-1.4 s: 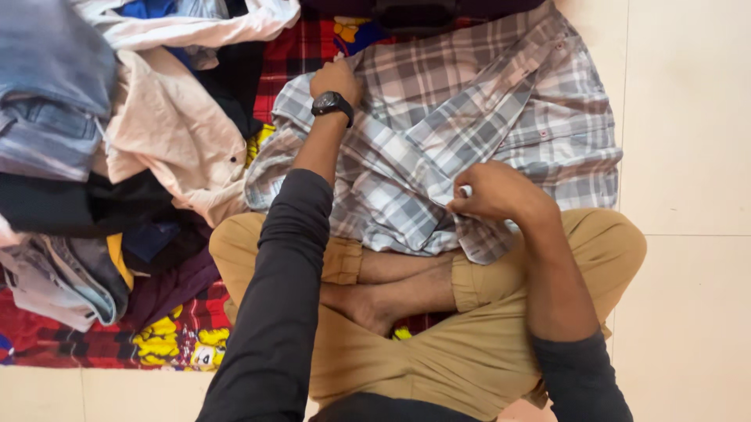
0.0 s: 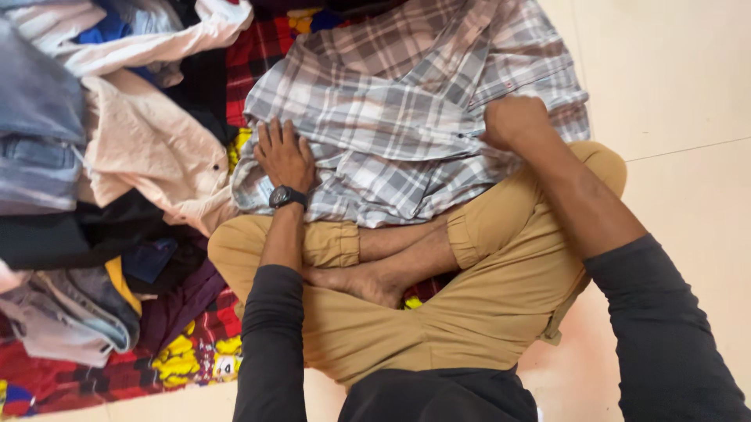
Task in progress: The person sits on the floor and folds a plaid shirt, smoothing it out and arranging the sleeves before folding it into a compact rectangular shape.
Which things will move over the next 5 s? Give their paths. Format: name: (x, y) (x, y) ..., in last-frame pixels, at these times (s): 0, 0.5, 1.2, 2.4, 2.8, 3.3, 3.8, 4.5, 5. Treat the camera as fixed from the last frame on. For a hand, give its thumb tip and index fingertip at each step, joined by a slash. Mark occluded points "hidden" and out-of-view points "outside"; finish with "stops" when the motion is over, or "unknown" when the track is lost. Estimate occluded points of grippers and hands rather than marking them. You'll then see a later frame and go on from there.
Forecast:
left hand: (305, 140)/(289, 120) (345, 221)/(334, 194) (351, 210)/(352, 199) (302, 164)/(301, 162) (302, 159)/(296, 156) (352, 194)/(335, 175) (343, 184)/(331, 181) (281, 78)/(259, 56) (284, 129)/(283, 124)
right hand: (493, 142)/(500, 131) (472, 181)/(474, 154) (473, 186)/(483, 184) (538, 109)/(548, 111) (557, 76)/(575, 45) (539, 130)/(551, 116) (566, 107)/(571, 100) outside (539, 13)/(532, 6)

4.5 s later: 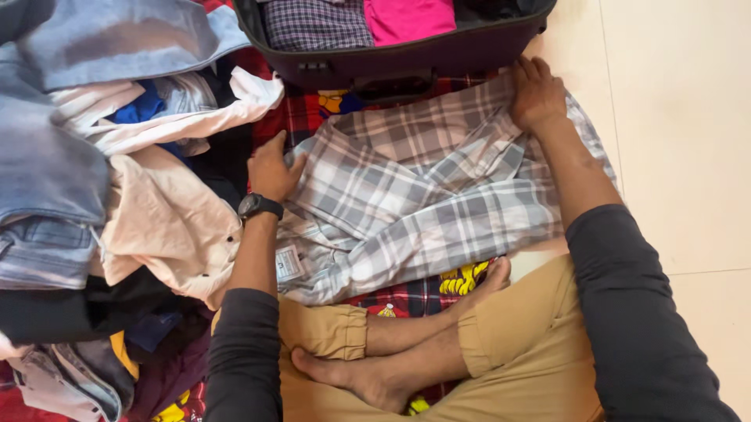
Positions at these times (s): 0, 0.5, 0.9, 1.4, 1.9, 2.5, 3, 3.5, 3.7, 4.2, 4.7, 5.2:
grey and white plaid shirt: (428, 188) (437, 206) (426, 202) (420, 198) (412, 210) (425, 211) (434, 205) (424, 207) (422, 203) (423, 200) (465, 205) (473, 202)
left hand: (300, 153)/(280, 131) (298, 211)/(298, 208) (311, 232)/(309, 228) (298, 232)/(290, 236) (299, 240)/(291, 224) (331, 256)/(323, 235) (330, 240)/(323, 230) (330, 244)/(321, 230) (314, 234)/(297, 219) (266, 247)/(240, 233) (353, 203)/(337, 181) (356, 247)/(325, 224)
right hand: (521, 85)/(518, 61) (566, 109)/(559, 100) (570, 155)/(579, 143) (541, 142)/(556, 132) (491, 155)/(501, 136) (536, 154)/(553, 122) (567, 152)/(584, 159) (588, 141)/(619, 113) (582, 147)/(602, 121) (514, 179)/(523, 147) (392, 253)/(400, 194) (422, 233)/(448, 203)

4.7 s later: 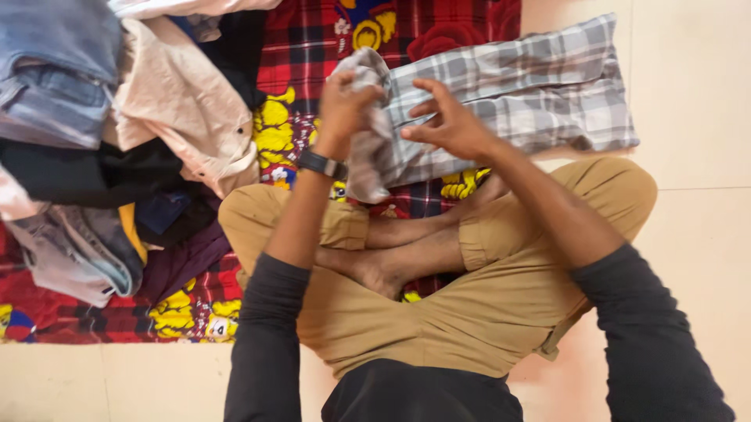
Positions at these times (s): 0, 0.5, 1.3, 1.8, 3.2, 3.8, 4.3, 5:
grey and white plaid shirt: (481, 100) (486, 110) (476, 109) (476, 106) (447, 105) (424, 112) (409, 118) (407, 110)
left hand: (375, 89)/(360, 71) (370, 147)/(342, 119) (409, 152)/(393, 116) (418, 151)/(402, 113) (485, 124)/(489, 87) (357, 133)/(352, 121) (369, 115)/(371, 119) (398, 99)/(382, 67)
right hand: (409, 135)/(420, 85) (434, 138)/(462, 113) (571, 57)/(615, 40) (573, 85)/(593, 90) (510, 92)/(522, 90) (454, 122)/(468, 67) (383, 177)/(383, 131) (398, 191)/(387, 169)

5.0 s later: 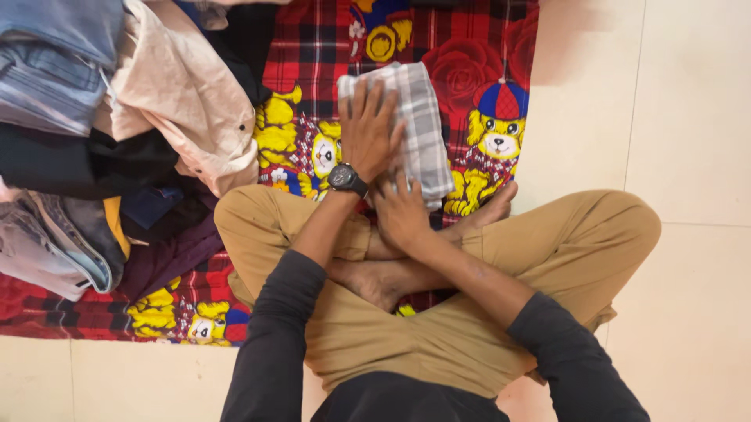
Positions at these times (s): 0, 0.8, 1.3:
grey and white plaid shirt: (399, 131) (390, 149) (390, 148)
left hand: (391, 120)/(378, 86) (425, 140)/(408, 93) (366, 146)/(343, 135)
right hand: (382, 210)/(374, 187) (411, 200)/(421, 189) (422, 161)/(444, 149)

